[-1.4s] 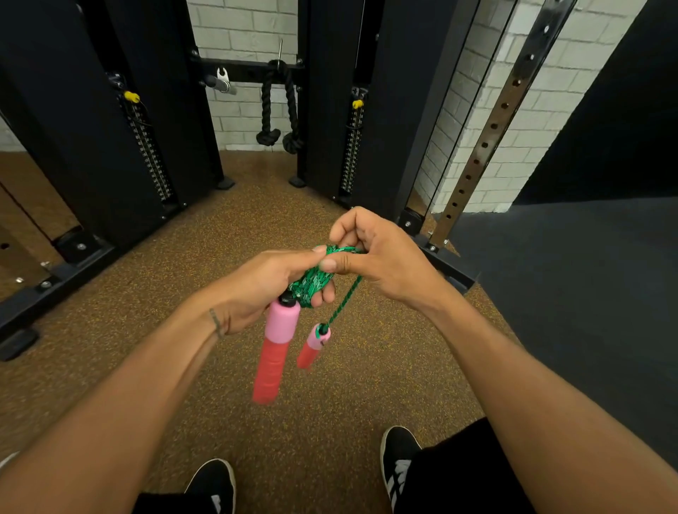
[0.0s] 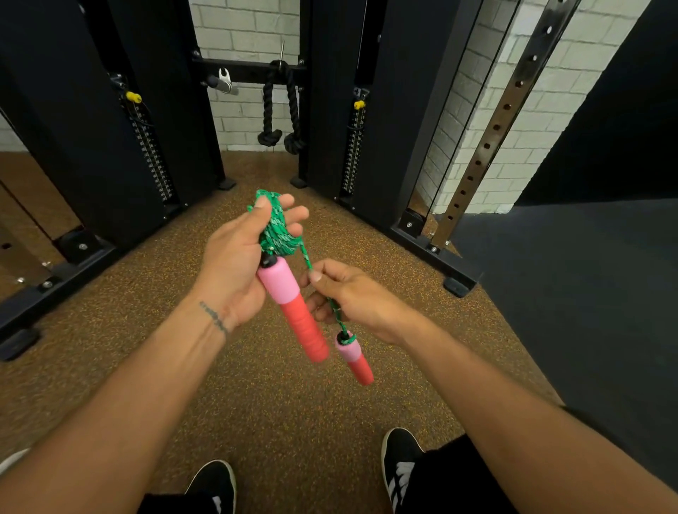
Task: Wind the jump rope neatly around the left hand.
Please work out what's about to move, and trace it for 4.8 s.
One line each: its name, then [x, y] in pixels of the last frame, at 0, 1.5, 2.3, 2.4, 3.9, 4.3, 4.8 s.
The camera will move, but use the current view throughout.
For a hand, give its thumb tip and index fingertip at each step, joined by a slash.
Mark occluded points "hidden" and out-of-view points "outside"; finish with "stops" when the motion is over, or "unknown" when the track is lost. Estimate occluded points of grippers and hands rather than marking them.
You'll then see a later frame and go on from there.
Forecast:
green jump rope with pink and red handles: [281, 249] [315, 294] [334, 291] [334, 290] [306, 297] [314, 294] [287, 279]
left hand: [271, 198]/[295, 201] [334, 238]/[354, 280] [349, 284]/[365, 280] [349, 283]/[366, 277] [312, 287]/[318, 281] [328, 290]/[325, 269] [292, 256]/[304, 237]
right hand: [308, 276]/[301, 289] [320, 278]/[333, 267] [348, 238]/[342, 243] [349, 235]/[338, 241] [310, 244]/[305, 268] [314, 239]/[317, 265] [295, 227]/[291, 245]

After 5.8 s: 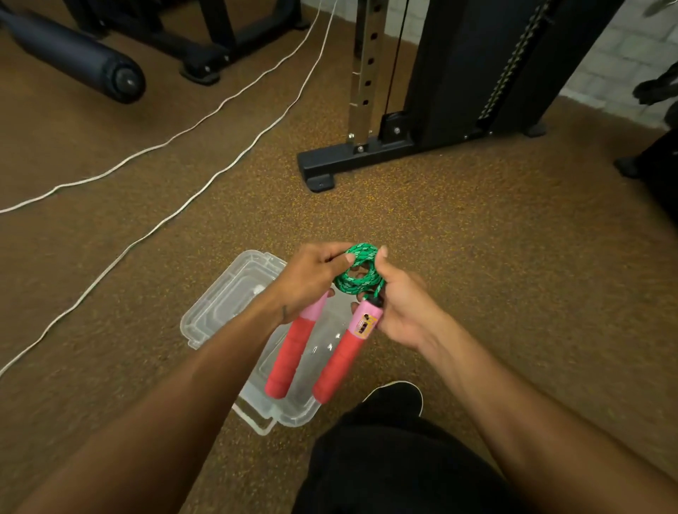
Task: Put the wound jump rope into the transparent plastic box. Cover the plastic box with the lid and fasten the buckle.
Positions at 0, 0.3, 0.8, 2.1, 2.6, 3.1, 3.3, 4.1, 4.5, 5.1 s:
green jump rope with pink and red handles: [350, 291] [319, 306] [329, 317] [316, 328] [317, 327] [311, 335] stops
transparent plastic lid with white handle: [235, 299] [235, 299] [235, 299] [235, 299] [235, 299] [235, 299] [235, 299] [244, 298] [249, 266] [274, 310]
left hand: [350, 256]/[366, 252] [320, 278]/[332, 274] [331, 285]/[339, 281] [321, 331]/[321, 315] [320, 329]/[317, 312] [267, 264]/[266, 264] [253, 260]/[250, 258] [220, 265]/[221, 272] [267, 246]/[258, 242] [336, 294]/[321, 267]
right hand: [374, 250]/[347, 265] [341, 276]/[321, 286] [347, 293]/[329, 299] [329, 325]/[330, 325] [329, 316]/[325, 316] [307, 267]/[302, 267] [294, 245]/[290, 247] [291, 274]/[297, 279] [309, 259]/[298, 253] [315, 254]/[311, 257]

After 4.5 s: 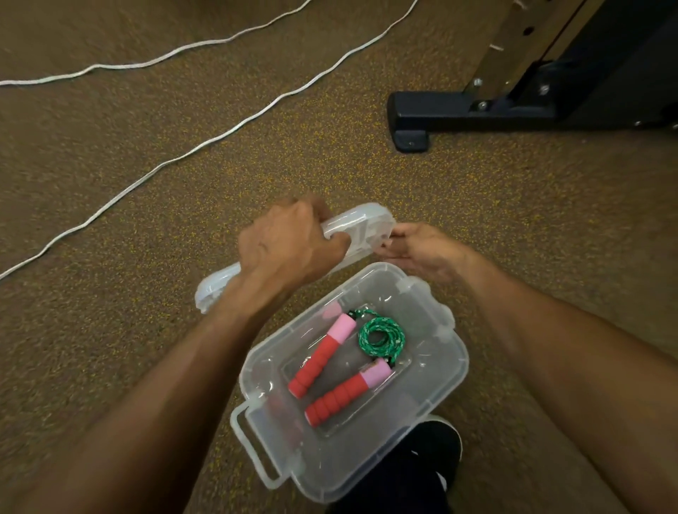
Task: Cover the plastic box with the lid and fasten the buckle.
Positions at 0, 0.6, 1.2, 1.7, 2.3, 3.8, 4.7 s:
transparent plastic lid with white handle: [307, 252] [341, 360] [355, 376] [356, 375] [358, 377] [349, 419] [339, 410]
left hand: [340, 228]/[326, 217] [443, 352]/[429, 298] [435, 400]/[444, 367] [440, 426]/[429, 340] [440, 432]/[432, 336] [307, 397]/[266, 360] [282, 421]/[259, 415]
right hand: [382, 251]/[369, 238] [409, 261]/[399, 261] [421, 305]/[410, 270] [421, 301]/[429, 283] [429, 312]/[423, 323] [354, 463]/[330, 393] [335, 472]/[301, 399]

